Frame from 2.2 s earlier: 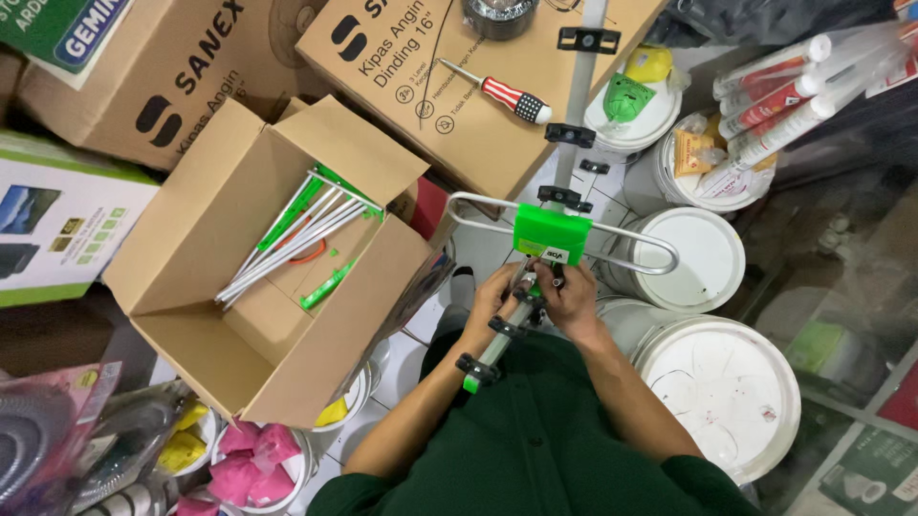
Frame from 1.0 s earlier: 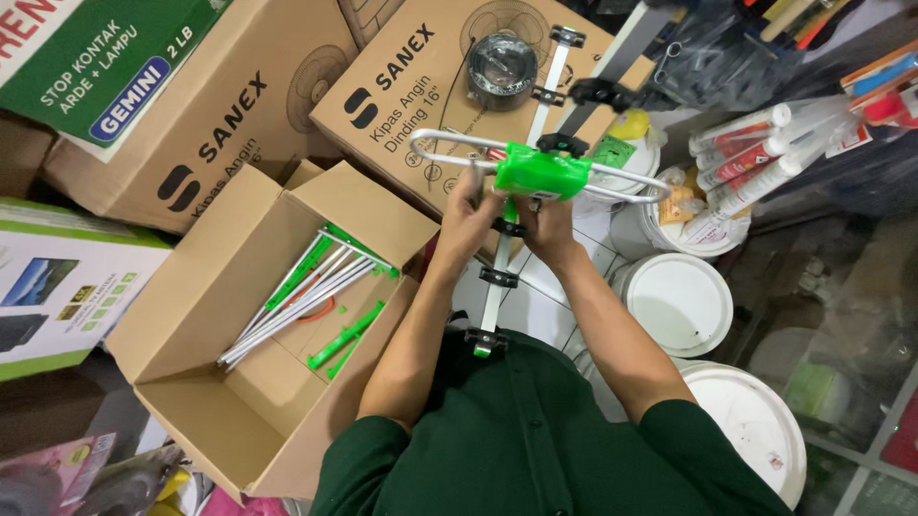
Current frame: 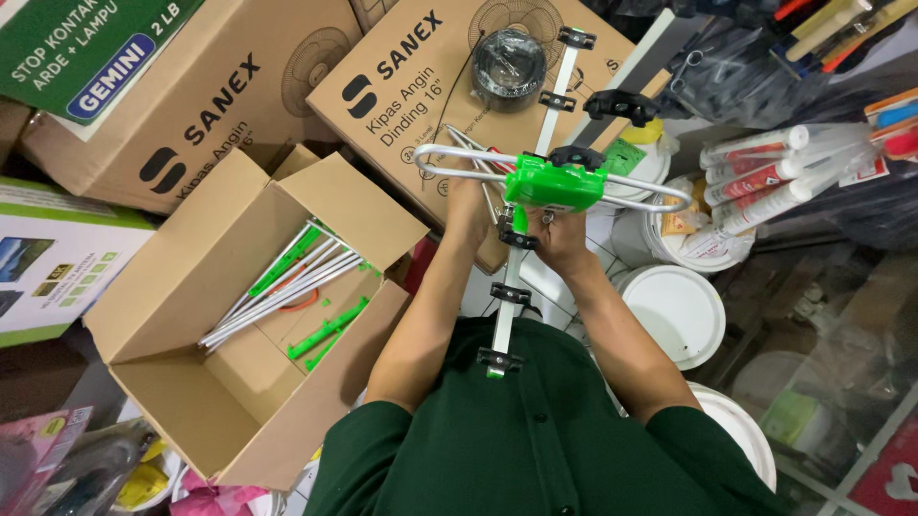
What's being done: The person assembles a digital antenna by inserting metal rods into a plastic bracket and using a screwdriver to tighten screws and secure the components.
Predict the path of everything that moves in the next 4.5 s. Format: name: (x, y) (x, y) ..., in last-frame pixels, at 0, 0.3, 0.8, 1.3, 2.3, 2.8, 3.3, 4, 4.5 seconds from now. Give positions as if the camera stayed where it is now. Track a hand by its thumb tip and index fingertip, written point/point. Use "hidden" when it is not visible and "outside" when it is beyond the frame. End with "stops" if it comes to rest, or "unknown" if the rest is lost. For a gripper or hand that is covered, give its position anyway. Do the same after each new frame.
antenna frame with green bracket: (555, 183) (578, 180) (534, 181) (501, 159) (495, 191) (492, 196) (493, 207) (493, 223) (499, 202)
short silver metal rod: hidden hidden hidden hidden (545, 152) (543, 157) (550, 178) (577, 211) (581, 203)
short silver metal rod: (480, 155) (495, 167) stops
left hand: (480, 157)/(488, 147) (479, 174)/(478, 148) (479, 189)/(482, 163) (519, 203)/(513, 170) (506, 204)/(514, 185) (505, 201)/(516, 187) (508, 210)/(516, 197) (493, 220)/(501, 211) (507, 186)/(514, 169)
right hand: (523, 196)/(518, 186) (541, 189)/(536, 175) (511, 193)/(504, 180) (525, 217)/(535, 173) (554, 161)/(557, 149) (551, 169)/(560, 160) (548, 177)/(538, 182) (546, 178)/(538, 177) (556, 171)/(546, 167)

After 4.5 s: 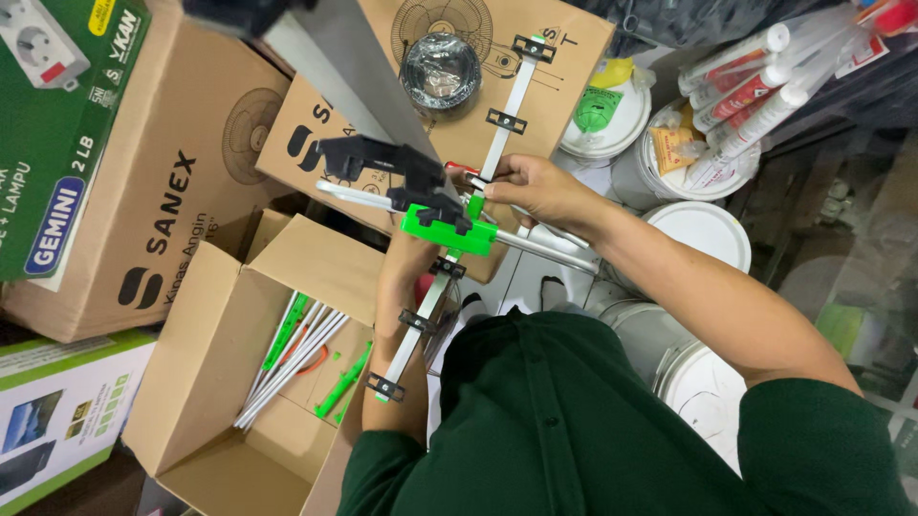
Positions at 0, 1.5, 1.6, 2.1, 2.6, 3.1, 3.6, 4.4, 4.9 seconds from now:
antenna frame with green bracket: (449, 229) (451, 254) (452, 259) (469, 267) (462, 257) (458, 251) (454, 260) (432, 262) (463, 267)
short silver metal rod: (528, 214) (509, 209) (507, 210) (512, 212) (511, 206) (508, 206) (509, 210) (498, 208) (496, 205)
left hand: (452, 212)/(455, 191) (475, 200)/(484, 185) (477, 201)/(486, 185) (485, 208)/(496, 187) (475, 207)/(481, 184) (473, 215)/(479, 192) (479, 203)/(492, 180) (463, 198)/(482, 184) (480, 202)/(494, 183)
right hand: (490, 190)/(484, 184) (496, 210)/(479, 196) (494, 213)/(473, 200) (508, 223)/(492, 206) (518, 224)/(496, 210) (495, 213)/(484, 192) (514, 220)/(492, 204) (500, 219)/(486, 200) (511, 220)/(512, 218)

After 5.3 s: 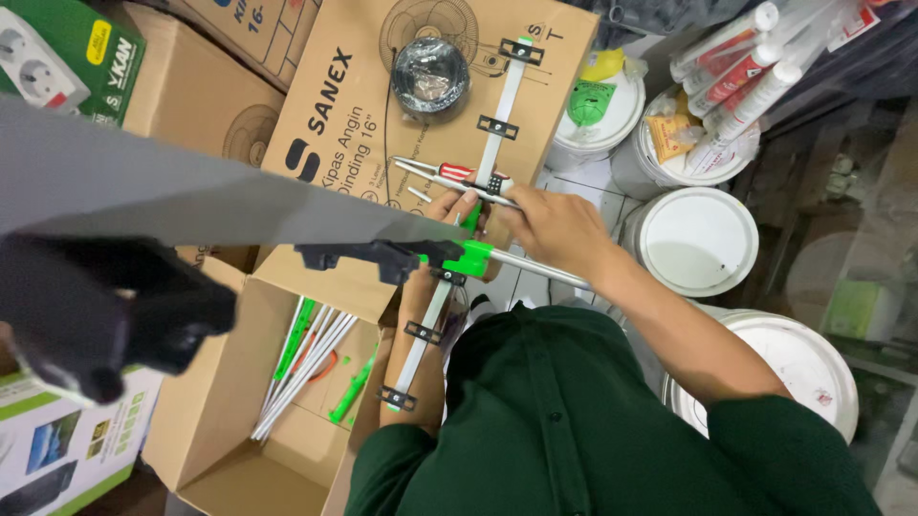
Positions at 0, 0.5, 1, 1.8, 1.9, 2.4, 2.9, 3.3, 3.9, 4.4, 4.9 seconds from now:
antenna frame with green bracket: (456, 257) (455, 238) (461, 209) (413, 215) (409, 221) (414, 226) (443, 229) (428, 223) (417, 218) (442, 237) (450, 220)
short silver metal rod: (488, 195) (491, 186) (475, 167) (455, 158) (448, 167) (456, 177) (481, 183) (473, 180) (473, 179) (478, 183) (486, 177)
short silver metal rod: (436, 205) (436, 205) (436, 205) (436, 205) (473, 233) (535, 178) (553, 163) (530, 158) (540, 167) (535, 202) (503, 192)
left hand: (472, 193)/(487, 181) (485, 182)/(497, 168) (470, 187)/(485, 180) (430, 167)/(440, 145) (428, 162)/(440, 140) (447, 179)/(462, 159) (474, 177)/(481, 163) (468, 166)/(484, 162) (470, 153)/(495, 124) (480, 164)/(494, 125) (485, 153)/(498, 113)
right hand: (505, 216)/(513, 205) (502, 200)/(515, 202) (522, 189)/(520, 180) (491, 214)/(485, 194) (472, 222)/(473, 209) (555, 200)/(549, 184) (548, 144)/(539, 144) (523, 120)/(501, 86) (520, 124)/(510, 106) (544, 142)/(554, 134) (532, 142)/(534, 120)

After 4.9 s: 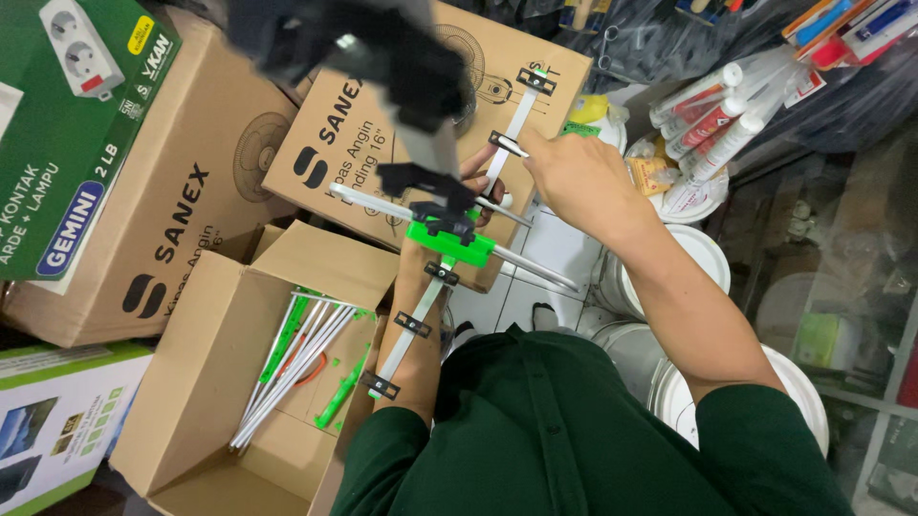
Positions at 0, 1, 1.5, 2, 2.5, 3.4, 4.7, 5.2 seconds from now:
antenna frame with green bracket: (450, 241) (459, 240) (458, 239) (454, 237) (448, 230) (448, 231) (463, 231) (467, 229)
short silver metal rod: (534, 158) (555, 173) (549, 166) (537, 155) (532, 151) (532, 151) (538, 151) (541, 147)
left hand: (484, 180)/(495, 145) (456, 190)/(481, 186) (457, 197)/(465, 179) (486, 190)/(494, 147) (480, 184)/(487, 145) (479, 185)/(485, 142) (479, 194)/(491, 176) (469, 197)/(479, 183)
right hand: (529, 167)/(530, 148) (529, 160)/(514, 164) (530, 164)/(509, 162) (530, 160)/(543, 163) (523, 152)/(529, 157) (537, 151)/(536, 160) (542, 159)/(545, 159) (547, 154)/(552, 171)

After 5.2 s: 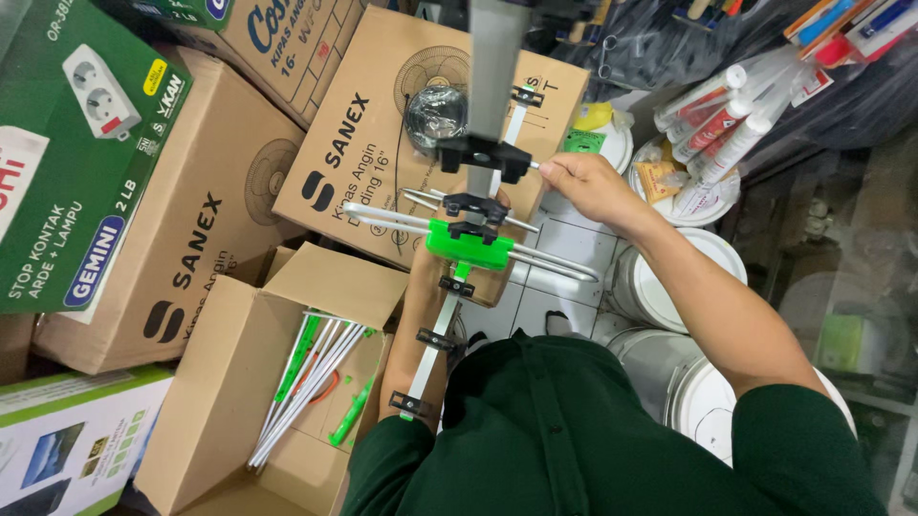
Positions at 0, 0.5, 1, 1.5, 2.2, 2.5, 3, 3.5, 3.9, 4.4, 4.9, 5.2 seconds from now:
antenna frame with green bracket: (469, 245) (458, 244) (464, 251) (454, 247) (473, 248) (460, 245) (459, 241) (455, 238) (468, 240) (455, 248) (470, 243) (438, 243)
short silver metal rod: (538, 165) (532, 167) (528, 167) (524, 166) (528, 171) (526, 166) (523, 162) (515, 160) (520, 162) (512, 164) (500, 159) (489, 155)
left hand: (470, 214)/(480, 200) (484, 199)/(493, 169) (485, 214)/(497, 220) (484, 203)/(489, 163) (491, 214)/(498, 188) (485, 207)/(494, 174) (486, 202)/(494, 167) (485, 200)/(491, 165) (485, 202)/(497, 196) (482, 204)/(494, 197) (481, 207)/(493, 186) (474, 195)/(476, 161)
right hand: (544, 171)/(550, 187) (538, 173)/(546, 182) (534, 171)/(541, 187) (528, 178)/(536, 173) (529, 167)/(526, 182) (537, 179)/(549, 178) (537, 164)/(539, 186) (535, 174)/(544, 173) (541, 157)/(540, 184) (535, 179)/(537, 176) (593, 137)/(566, 142) (553, 176)/(556, 152)

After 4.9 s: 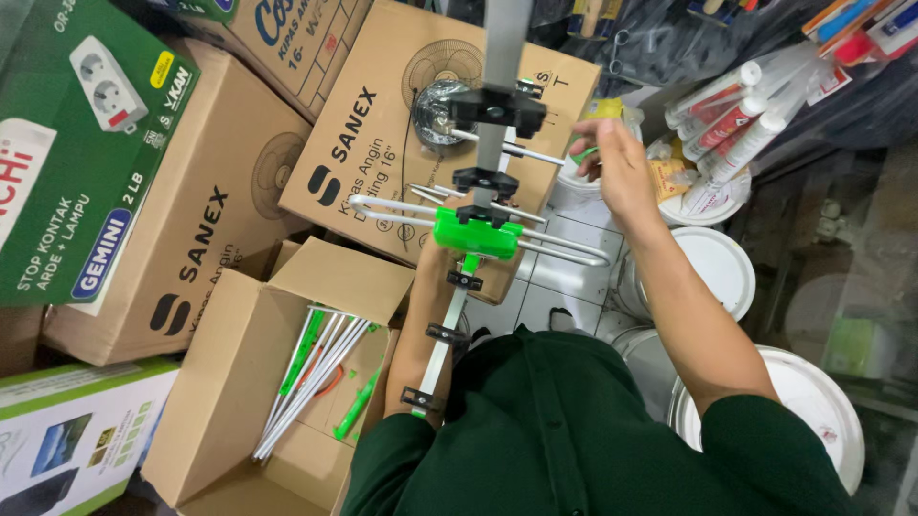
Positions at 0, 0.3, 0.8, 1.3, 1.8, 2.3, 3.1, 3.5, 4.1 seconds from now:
antenna frame with green bracket: (476, 234) (443, 234) (457, 239) (410, 243) (406, 270) (413, 289) (455, 277) (448, 239) (449, 227)
short silver metal rod: (492, 204) (482, 204) (489, 210) (454, 202) (441, 224) (442, 234) (472, 218) (489, 205) (492, 199)
short silver metal rod: (509, 148) (498, 143) (510, 151) (462, 136) (442, 161) (452, 174) (495, 161) (502, 144) (510, 138)
short silver metal rod: hidden hidden hidden (468, 204) (459, 201) (451, 198) (538, 72) (531, 55) (548, 58)
left hand: (488, 197)/(501, 176) (482, 185)/(484, 150) (494, 194)/(497, 155) (453, 186)/(450, 144) (436, 209)/(432, 169) (440, 218)/(443, 177) (474, 201)/(482, 164) (486, 187)/(489, 146) (419, 220)/(429, 218)
right hand: (607, 127)/(579, 132) (565, 168)/(568, 142) (535, 162)/(535, 155) (551, 167)/(547, 152) (462, 237)/(457, 209) (478, 236)/(467, 221) (534, 89)/(541, 49) (510, 88)/(516, 61) (520, 80)/(518, 63)

